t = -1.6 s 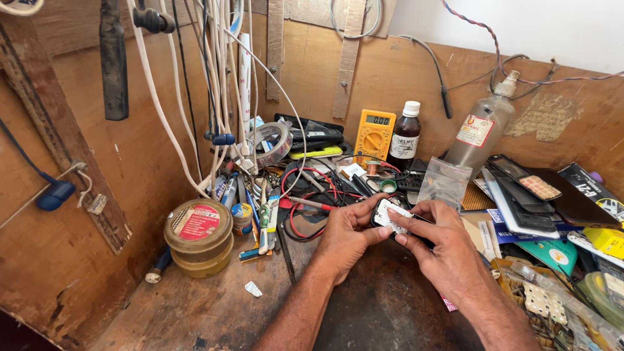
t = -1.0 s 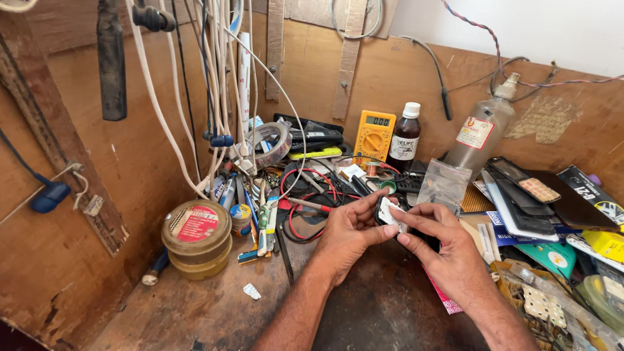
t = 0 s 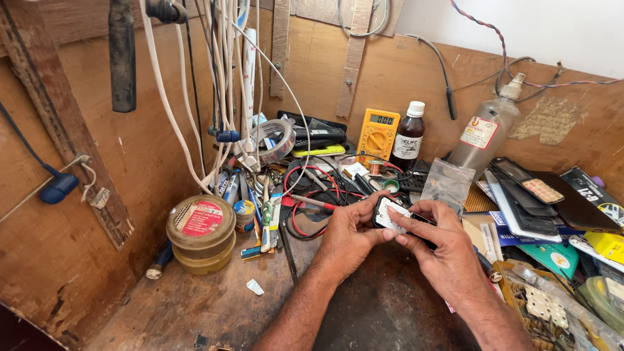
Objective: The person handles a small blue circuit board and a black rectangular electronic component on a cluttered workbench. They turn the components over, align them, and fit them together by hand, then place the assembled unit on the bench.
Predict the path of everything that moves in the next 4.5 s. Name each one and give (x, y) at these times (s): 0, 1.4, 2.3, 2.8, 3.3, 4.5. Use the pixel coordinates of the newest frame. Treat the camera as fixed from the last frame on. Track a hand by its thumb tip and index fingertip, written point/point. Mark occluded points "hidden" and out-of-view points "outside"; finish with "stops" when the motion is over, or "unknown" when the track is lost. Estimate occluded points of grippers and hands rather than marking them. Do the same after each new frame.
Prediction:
phone body with screen and white keypad board: (404, 222) (399, 224) (405, 234) (405, 235) (406, 236) (399, 231)
left hand: (394, 236)/(392, 192) (378, 217)/(385, 196) (384, 224)/(388, 210) (387, 224)/(390, 210) (387, 223)/(391, 207) (388, 220)/(389, 216)
right hand: (399, 242)/(391, 212) (392, 242)/(382, 214) (399, 224)/(403, 217) (395, 223)/(398, 219) (393, 223)/(395, 218) (387, 230)/(404, 220)

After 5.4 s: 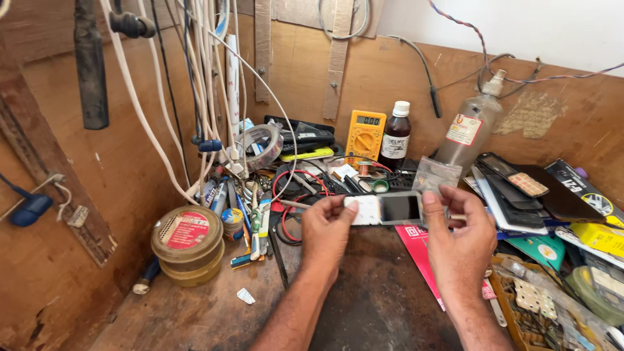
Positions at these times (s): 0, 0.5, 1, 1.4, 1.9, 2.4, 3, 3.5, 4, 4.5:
phone body with screen and white keypad board: (383, 209) (389, 220) (388, 225) (388, 231) (388, 227) (391, 225) (392, 226) (392, 225) (387, 216) (381, 209)
left hand: (354, 203)/(350, 198) (375, 225)/(374, 213) (376, 228)/(377, 215) (380, 234)/(381, 218) (376, 231)/(379, 216) (381, 230)/(380, 219) (383, 236)/(388, 227) (383, 234)/(387, 228) (384, 233)/(381, 221) (374, 231)/(369, 221)
right hand: (427, 197)/(443, 192) (412, 207)/(409, 199) (413, 207)/(407, 205) (412, 206)/(408, 204) (417, 207)/(411, 202) (407, 214)/(405, 205) (392, 219)/(406, 197) (462, 204)/(443, 210) (412, 200)/(398, 214) (386, 225)/(387, 225)

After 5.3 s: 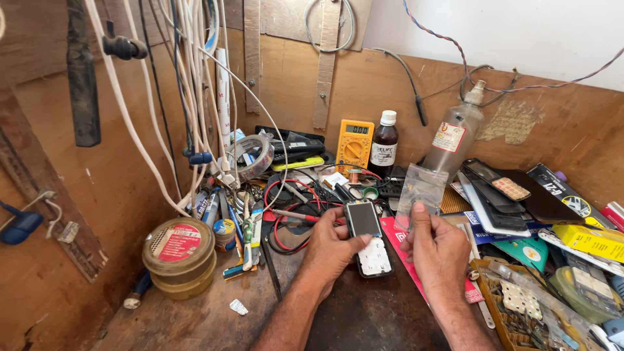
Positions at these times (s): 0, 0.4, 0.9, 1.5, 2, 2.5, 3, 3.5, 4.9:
phone body with screen and white keypad board: (368, 239) (375, 248) (375, 254) (376, 261) (376, 252) stops
left hand: (368, 238)/(353, 210) (375, 255)/(364, 217) (376, 256)/(372, 218) (380, 256)/(381, 221) stops
right hand: (415, 207)/(407, 238) (391, 198)/(403, 189) (373, 192)/(393, 170) (365, 183)/(384, 167) (388, 181)/(408, 164) (407, 204)/(414, 171) (397, 211)/(407, 226) (370, 229)/(398, 238) (371, 230)/(402, 242)

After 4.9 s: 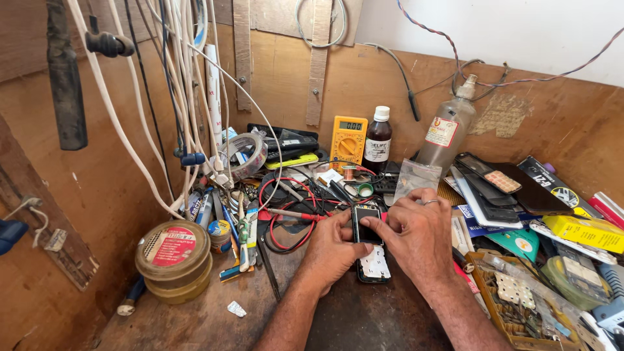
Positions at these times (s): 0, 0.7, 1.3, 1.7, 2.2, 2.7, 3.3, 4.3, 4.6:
phone body with screen and white keypad board: (371, 244) (370, 243) (369, 243) (368, 240) (355, 219) (360, 205) (378, 213) (366, 251) (365, 251)
left hand: (371, 252)/(373, 217) (371, 251)/(373, 218) (370, 250)/(373, 218) (369, 247)/(371, 212) (357, 225)/(348, 190) (356, 218)/(338, 187) (322, 214)/(321, 200) (327, 227)/(317, 194) (328, 231)/(322, 202)
right hand: (364, 224)/(395, 235) (366, 224)/(397, 236) (363, 226)/(395, 237) (378, 213)/(405, 227) (371, 229)/(374, 226) (382, 220)/(381, 206) (402, 220)/(404, 213) (393, 255)/(396, 250) (384, 262)/(391, 256)

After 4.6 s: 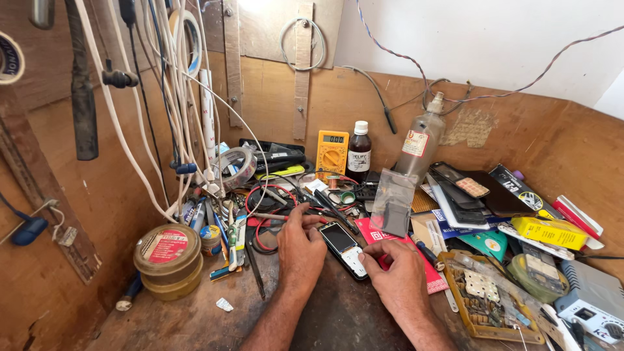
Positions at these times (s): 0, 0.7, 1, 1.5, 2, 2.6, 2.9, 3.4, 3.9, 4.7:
black phone front cover with keypad: (459, 180) (459, 180) (459, 180) (459, 180) (459, 180) (459, 180) (457, 179) (460, 170) (412, 232) (394, 255)
left hand: (311, 232)/(306, 206) (361, 283)/(362, 269) (363, 287)/(357, 279) (362, 284)/(360, 277) (353, 282)/(358, 279) (357, 282)/(360, 272) (362, 281)/(363, 270) (361, 281)/(362, 273) (361, 283)/(356, 284) (360, 291)/(356, 285)
right hand: (362, 258)/(369, 253) (366, 256)/(371, 253) (381, 253)/(380, 245) (371, 260)/(379, 257) (372, 257)/(381, 256) (445, 202)/(448, 202) (459, 189)/(476, 175) (463, 177)/(472, 177) (416, 236)/(421, 222) (394, 281)/(414, 261)

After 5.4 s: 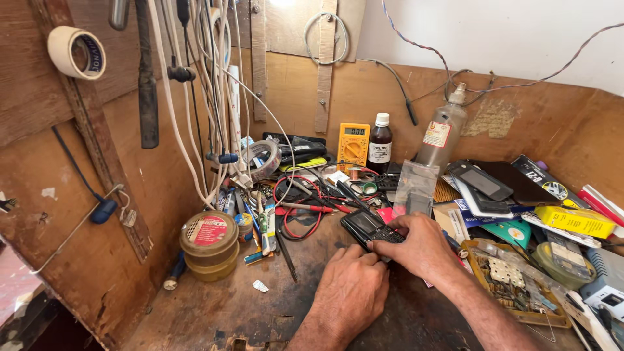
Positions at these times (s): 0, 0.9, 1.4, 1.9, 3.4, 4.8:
phone body with screen and white keypad board: (363, 234) (368, 233) (369, 235) (373, 234) (383, 230) (396, 223)
black phone front cover with keypad: (373, 228) (369, 228) (370, 230) (376, 230) (385, 220) (395, 213)
left hand: (382, 278)/(377, 279) (348, 233)/(342, 235) (341, 232)/(335, 234) (351, 209)/(344, 208) (369, 219)/(371, 209) (380, 223)/(379, 203)
right hand: (374, 247)/(395, 228) (366, 254)/(380, 220) (366, 252)/(372, 227) (370, 250)/(378, 224) (396, 227)/(394, 222) (406, 226)/(408, 215)

